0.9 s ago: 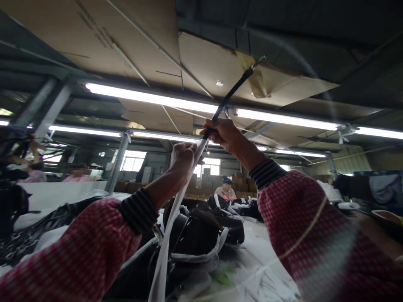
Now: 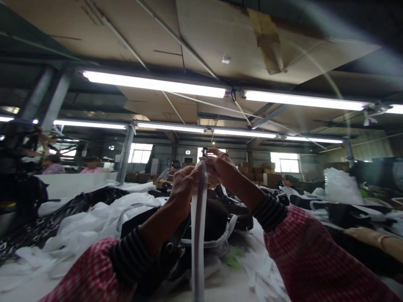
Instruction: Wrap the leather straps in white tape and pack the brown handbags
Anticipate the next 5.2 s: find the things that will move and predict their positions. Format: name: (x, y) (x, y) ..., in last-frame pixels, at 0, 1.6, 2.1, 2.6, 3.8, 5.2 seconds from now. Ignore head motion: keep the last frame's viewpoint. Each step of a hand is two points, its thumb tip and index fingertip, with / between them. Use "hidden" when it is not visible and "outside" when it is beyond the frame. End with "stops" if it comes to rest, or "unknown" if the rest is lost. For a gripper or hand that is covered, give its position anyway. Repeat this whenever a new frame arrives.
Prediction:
long white tape sleeve: (199, 222) (280, 190) (242, 226) outside outside hidden
dark leather strap with metal clasps: (202, 189) (256, 190) (229, 236) outside outside hidden
right hand: (200, 158)/(205, 153) (285, 195)/(293, 199) (263, 247)/(270, 254) outside outside unknown

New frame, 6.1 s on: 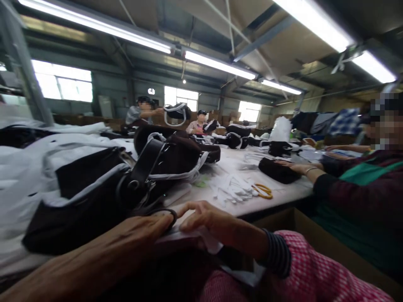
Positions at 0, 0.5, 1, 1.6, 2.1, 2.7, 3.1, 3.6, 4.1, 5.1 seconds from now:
long white tape sleeve: (198, 231) (187, 228) (151, 214) (87, 135) (61, 102) outside (83, 52) (167, 160) (151, 110) (170, 166)
dark leather strap with metal clasps: (169, 216) (164, 225) (145, 205) (104, 162) (71, 115) outside (111, 89) (154, 147) (150, 125) hidden
right hand: (181, 234)/(177, 220) (189, 227)/(184, 226) (156, 201)/(157, 212) (119, 165)/(115, 164) (90, 164)/(96, 167) (76, 80)/(62, 99) (115, 108)/(121, 134) (182, 164)/(174, 152) (169, 121)/(160, 131) (189, 156)/(187, 152)

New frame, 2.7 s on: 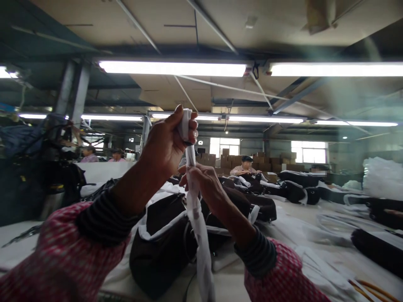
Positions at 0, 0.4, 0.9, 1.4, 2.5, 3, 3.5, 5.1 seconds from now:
long white tape sleeve: (190, 147) (200, 163) (226, 216) (218, 178) (228, 221) (228, 178) (236, 194) (259, 292)
dark leather strap with metal clasps: (188, 141) (202, 171) (217, 203) (217, 188) hidden (234, 178) (232, 192) hidden
left hand: (183, 106)/(193, 110) (210, 129)/(208, 135) (218, 220)/(208, 221) (210, 170)/(218, 177) (227, 236)/(215, 243) unknown
right hand: (190, 169)/(181, 176) (208, 186)/(207, 198) (240, 222)/(231, 209) (229, 186)/(221, 191) (244, 214)/(241, 208) (248, 185)/(242, 196) (235, 222)/(226, 236) (277, 291)/(254, 272)

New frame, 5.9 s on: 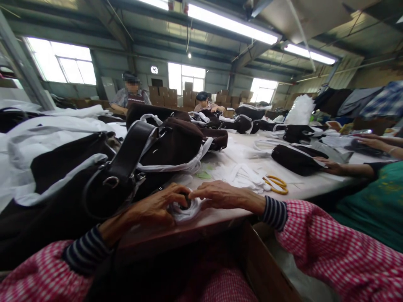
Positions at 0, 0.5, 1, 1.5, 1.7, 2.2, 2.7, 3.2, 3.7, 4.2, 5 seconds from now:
long white tape sleeve: (185, 210) (191, 208) (191, 204) (196, 204) (193, 201) (200, 202) (203, 199) (200, 197) (201, 194) (204, 197) (196, 187)
dark leather strap with metal clasps: (185, 204) (188, 201) (191, 198) (193, 195) (192, 193) (198, 196) (203, 198) (200, 195) (207, 201) (215, 207) (194, 182)
left hand: (171, 221)/(188, 211) (197, 219)/(198, 192) (184, 213)/(204, 188) (191, 209)/(192, 210) (184, 206)/(190, 203) (197, 209)/(195, 210) (200, 208)/(203, 203) (191, 212)/(205, 203) (205, 209)/(203, 209) (198, 208)/(204, 205) (188, 181)/(193, 184)
right hand: (202, 207)/(188, 199) (200, 211)/(187, 200) (199, 211)/(200, 205) (202, 212)/(193, 196) (202, 204)/(196, 196) (207, 210)/(199, 198) (209, 209)/(208, 205) (209, 209)/(206, 197) (207, 212)/(204, 197) (230, 178)/(228, 179) (220, 178)/(222, 179)

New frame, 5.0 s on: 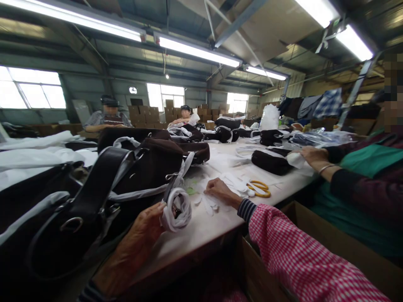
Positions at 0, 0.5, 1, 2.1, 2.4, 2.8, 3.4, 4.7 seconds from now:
long white tape sleeve: (178, 209) (172, 209) (176, 204) (193, 213) (196, 211) (193, 209) (193, 215) (187, 220)
dark leather strap with metal clasps: (175, 204) (169, 203) (173, 191) (203, 216) (196, 211) hidden hidden hidden
short white tie strip: (210, 200) (203, 180) (198, 206) (209, 232) (207, 235) (200, 223) (196, 212) (190, 207)
left hand: (168, 204)/(175, 207) (162, 205)/(170, 204) (173, 202)/(180, 202) (189, 225)/(188, 224) (191, 222)/(194, 227) (190, 223)/(191, 228) (194, 217)/(194, 216) (190, 198)/(188, 208)
right hand: (206, 193)/(207, 194) (203, 180)/(204, 179) (190, 203)/(193, 205) (210, 232)/(213, 228) (215, 235)/(202, 232) (201, 223)/(201, 224) (193, 207)/(196, 211) (190, 206)/(194, 210)

